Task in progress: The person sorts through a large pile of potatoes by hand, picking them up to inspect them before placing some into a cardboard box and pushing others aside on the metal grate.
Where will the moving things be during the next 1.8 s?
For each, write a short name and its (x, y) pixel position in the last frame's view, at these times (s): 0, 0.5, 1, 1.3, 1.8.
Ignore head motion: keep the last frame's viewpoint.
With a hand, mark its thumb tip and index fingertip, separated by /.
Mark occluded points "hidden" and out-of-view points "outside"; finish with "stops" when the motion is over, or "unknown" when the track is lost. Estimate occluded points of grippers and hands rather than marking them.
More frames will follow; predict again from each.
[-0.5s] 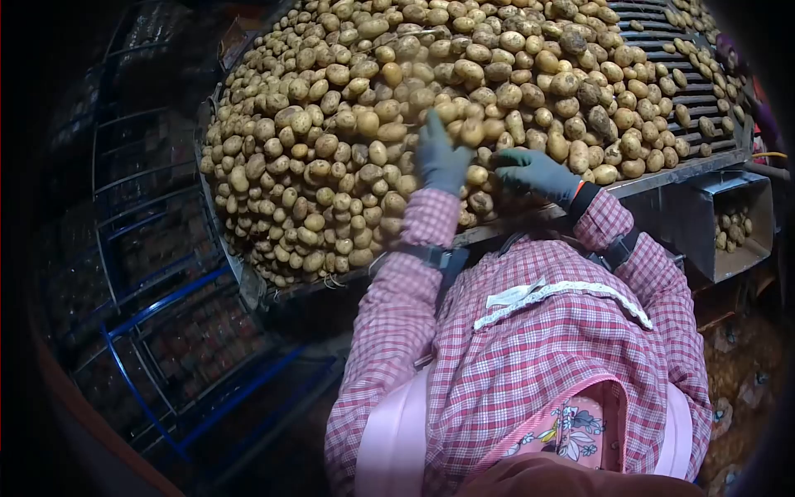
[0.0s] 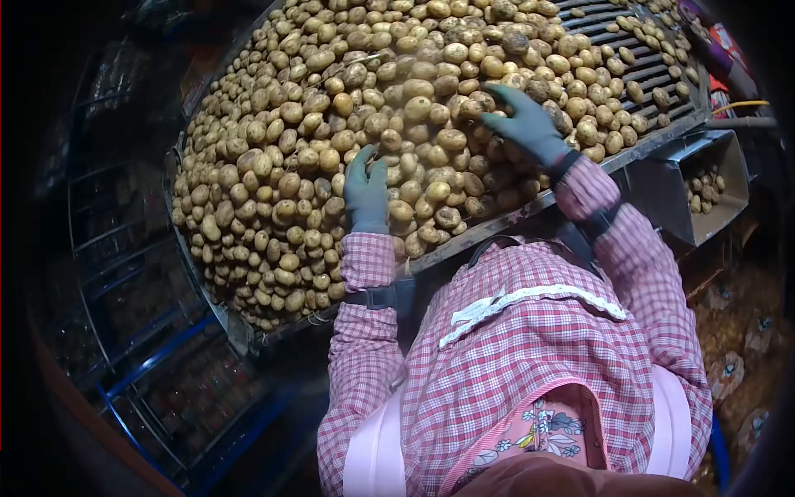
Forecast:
yellow-brown potato: (483, 102) (612, 148) (750, 262) (726, 254) (713, 216)
left hand: (387, 159)/(376, 144) (422, 116)/(402, 98) (434, 111)/(404, 89) (428, 111)/(397, 91) (431, 111)/(408, 95)
right hand: (484, 117)/(484, 95) (614, 143)/(595, 125) (754, 261)/(753, 255) (734, 256)/(732, 249) (720, 218)/(715, 208)

